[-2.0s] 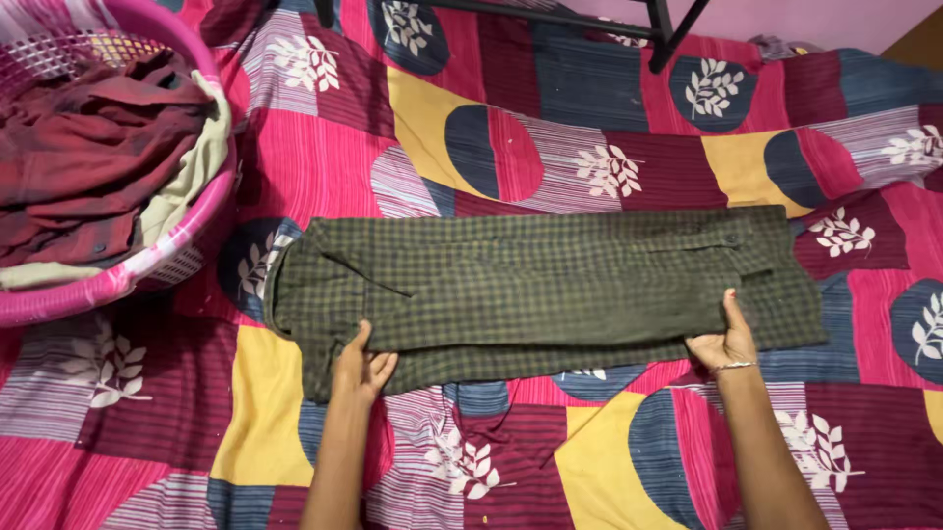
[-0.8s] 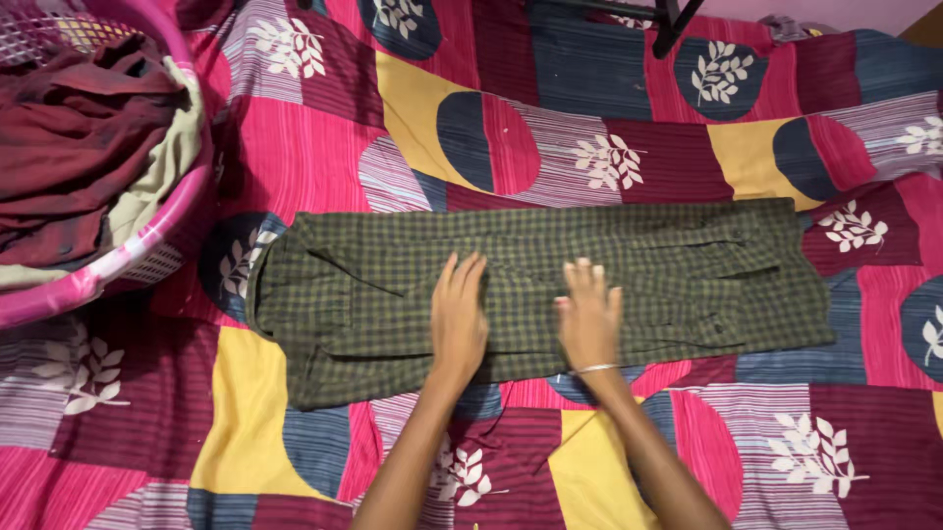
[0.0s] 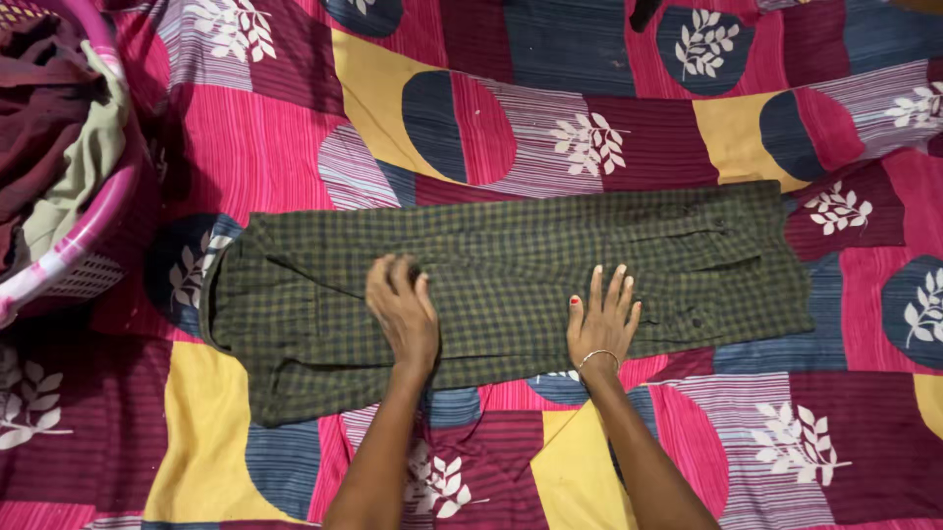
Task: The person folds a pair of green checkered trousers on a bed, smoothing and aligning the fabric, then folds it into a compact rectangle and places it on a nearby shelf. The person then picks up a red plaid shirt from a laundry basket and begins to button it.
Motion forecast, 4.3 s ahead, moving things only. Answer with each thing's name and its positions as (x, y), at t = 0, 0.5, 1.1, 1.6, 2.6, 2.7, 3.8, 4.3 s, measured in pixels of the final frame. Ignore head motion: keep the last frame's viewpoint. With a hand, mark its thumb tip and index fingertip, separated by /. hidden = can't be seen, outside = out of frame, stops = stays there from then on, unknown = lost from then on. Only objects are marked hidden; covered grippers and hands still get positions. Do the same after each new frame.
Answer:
left hand: (430, 280)/(416, 260) (347, 332)/(323, 294) (299, 374)/(291, 368) (283, 371)/(271, 358) (374, 347)/(345, 309) (394, 339)/(372, 288) (472, 289)/(447, 249) (474, 287)/(444, 249)
right hand: (575, 299)/(602, 267) (578, 298)/(603, 266) (436, 275)/(433, 254) (444, 257)/(453, 235) (443, 287)/(448, 244) (442, 314)/(449, 271) (678, 283)/(696, 249) (691, 274)/(727, 248)

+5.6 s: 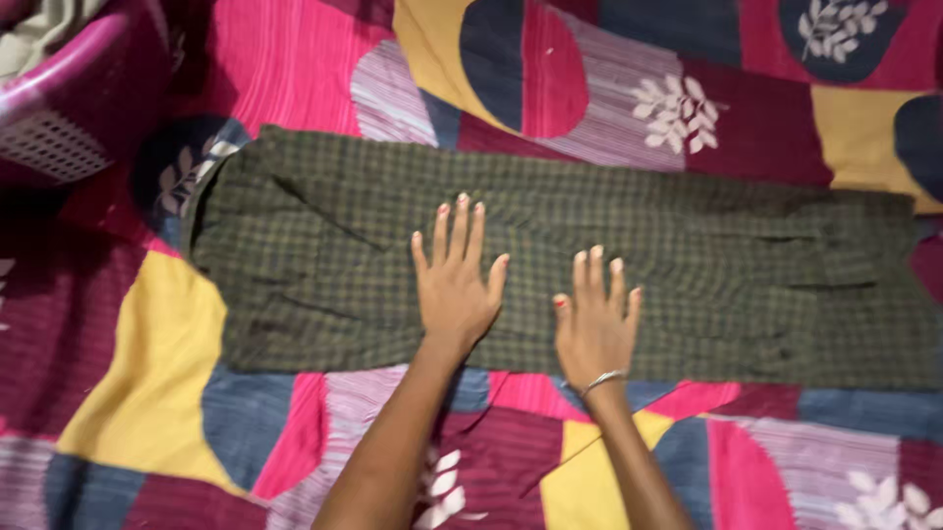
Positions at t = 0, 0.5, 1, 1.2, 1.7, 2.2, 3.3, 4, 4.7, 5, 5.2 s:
green checkered garment: (560, 268) (560, 268) (560, 268) (560, 268) (560, 268) (560, 268) (560, 268) (560, 268) (560, 268) (515, 252) (512, 256)
left hand: (507, 260)/(478, 206) (376, 314)/(363, 253) (377, 257)/(363, 204) (366, 245)/(332, 192) (363, 239)/(323, 187) (367, 236)/(320, 183) (516, 275)/(505, 219) (518, 276)/(512, 220) (774, 233)/(823, 208) (765, 201)/(809, 154) (751, 209)/(786, 171)
right hand: (559, 297)/(585, 253) (574, 298)/(602, 259) (408, 253)/(425, 206) (417, 261)/(437, 216) (419, 260)/(443, 218) (524, 264)/(555, 229) (716, 279)/(742, 239) (799, 302)/(835, 269) (803, 328)/(916, 310) (818, 323)/(848, 329) (803, 325)/(825, 322)

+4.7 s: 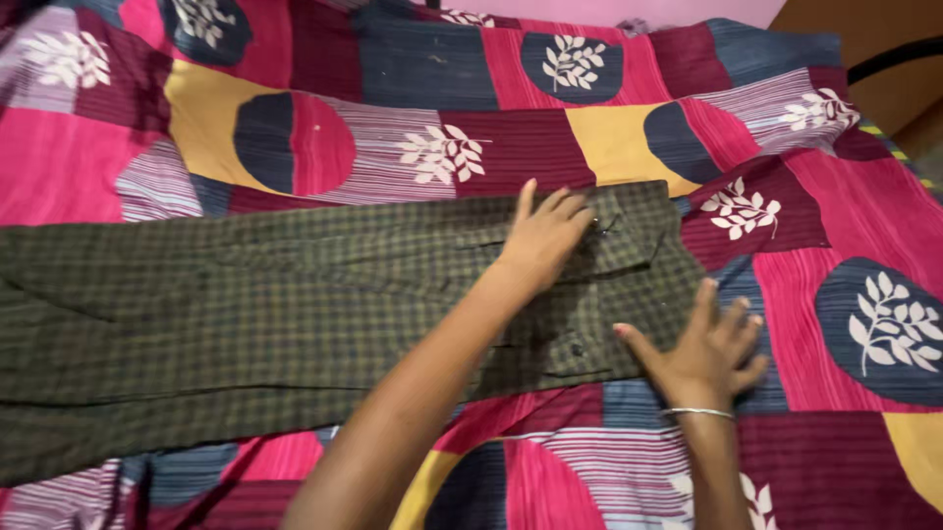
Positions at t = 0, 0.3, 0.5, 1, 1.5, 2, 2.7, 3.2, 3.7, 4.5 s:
green checkered garment: (287, 321) (282, 309) (280, 313) (287, 314) (286, 321) (279, 323) (253, 329) (201, 332) (201, 329) (238, 328)
left hand: (563, 244)/(590, 209) (566, 225)/(584, 176) (555, 234)/(571, 195) (557, 251)/(563, 207) (560, 252)/(552, 221) (553, 217)/(553, 211) (537, 201)/(534, 180) (407, 258)/(427, 250) (370, 262)/(409, 259) (357, 251)/(352, 249)
right hand: (618, 330)/(713, 283) (638, 322)/(684, 327) (611, 325)/(647, 321) (562, 346)/(624, 309) (569, 352)/(625, 372) (574, 336)/(621, 328) (549, 321)/(576, 305) (453, 372)/(432, 313) (482, 382)/(434, 337) (449, 383)/(435, 314)

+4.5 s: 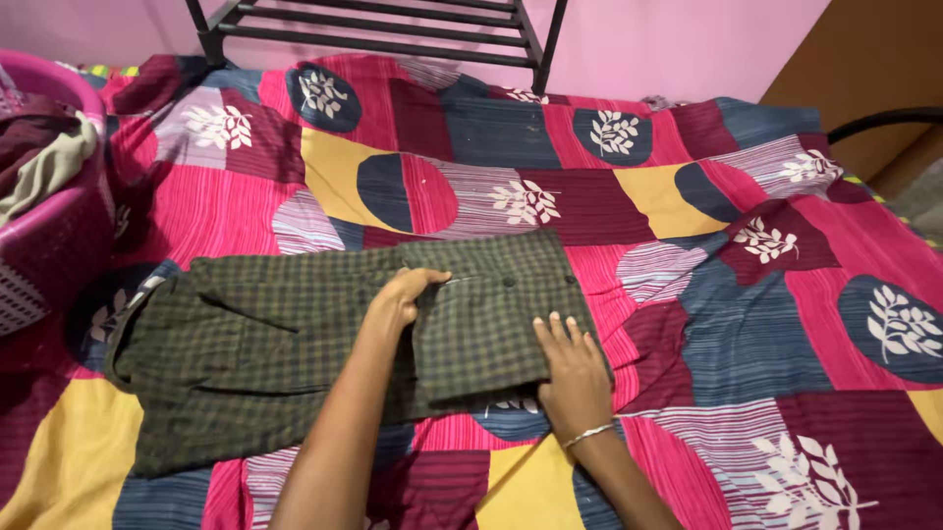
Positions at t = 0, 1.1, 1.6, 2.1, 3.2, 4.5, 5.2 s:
left hand: (446, 276)/(434, 275) (599, 294)/(568, 249) (587, 257)/(554, 224) (485, 251)/(464, 227) (485, 282)/(481, 279) (488, 335)/(460, 290) (463, 326)/(406, 290)
right hand: (553, 380)/(541, 319) (553, 355)/(569, 312) (551, 356)/(569, 313) (554, 357)/(569, 315) (557, 355)/(572, 313) (559, 358)/(575, 318) (513, 308)/(542, 270)

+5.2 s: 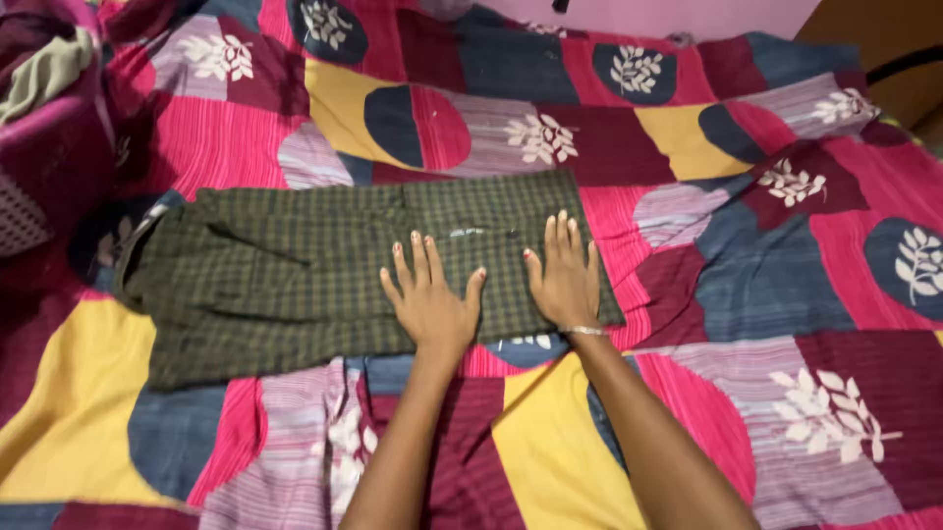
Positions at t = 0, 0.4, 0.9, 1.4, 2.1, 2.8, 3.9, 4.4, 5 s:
green checkered garment: (371, 274) (371, 274) (371, 274) (371, 274) (371, 274) (379, 273) (335, 262) (308, 282) (269, 281)
left hand: (480, 270)/(424, 235) (475, 245)/(465, 223) (484, 223)/(471, 221) (455, 233)/(441, 204) (475, 316)/(439, 270) (587, 223)/(553, 200) (352, 158)/(348, 168) (236, 236)/(230, 241) (275, 258)/(249, 216)
right hand: (528, 255)/(556, 217) (523, 253)/(549, 217) (526, 256)/(547, 220) (526, 257)/(550, 220) (526, 264)/(551, 228) (582, 264)/(598, 263) (344, 266)/(355, 247) (184, 347)/(184, 325) (282, 246)/(302, 213)

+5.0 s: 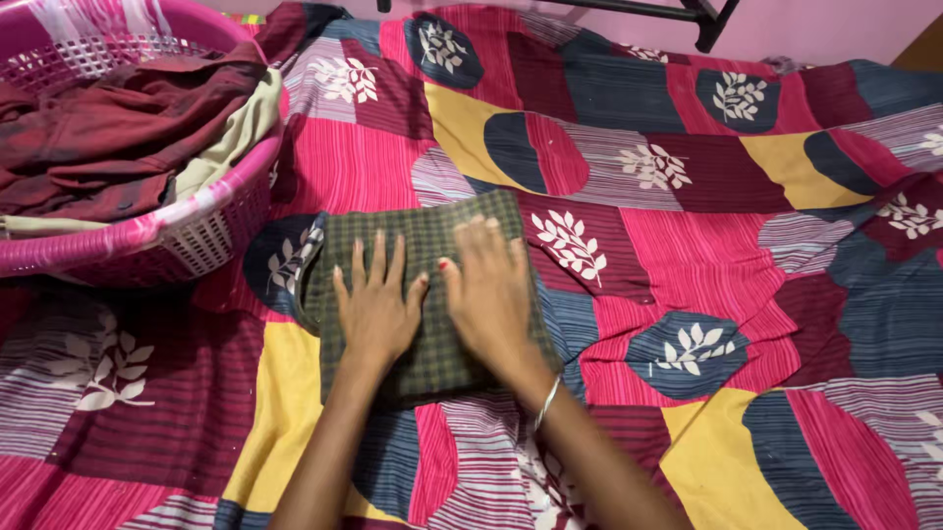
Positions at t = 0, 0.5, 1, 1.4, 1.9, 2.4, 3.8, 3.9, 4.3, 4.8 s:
green checkered garment: (424, 303) (424, 303) (424, 303) (424, 303) (418, 307) (495, 302) (605, 336) stops
left hand: (423, 278)/(399, 236) (424, 295)/(400, 253) (424, 299)/(399, 256) (415, 302)/(372, 257) (467, 379)/(414, 321) (474, 384)/(486, 314) (703, 324)/(697, 279) (703, 324)/(699, 281) (652, 315)/(641, 274) (581, 285)/(554, 253)
right hand: (449, 271)/(464, 239) (484, 257)/(502, 230) (478, 253)/(493, 215) (519, 358)/(541, 307) (478, 280)/(504, 280) (567, 263)/(563, 252) (709, 335)/(704, 304) (707, 334)/(703, 304) (699, 326)/(724, 290) (619, 274)/(648, 245)

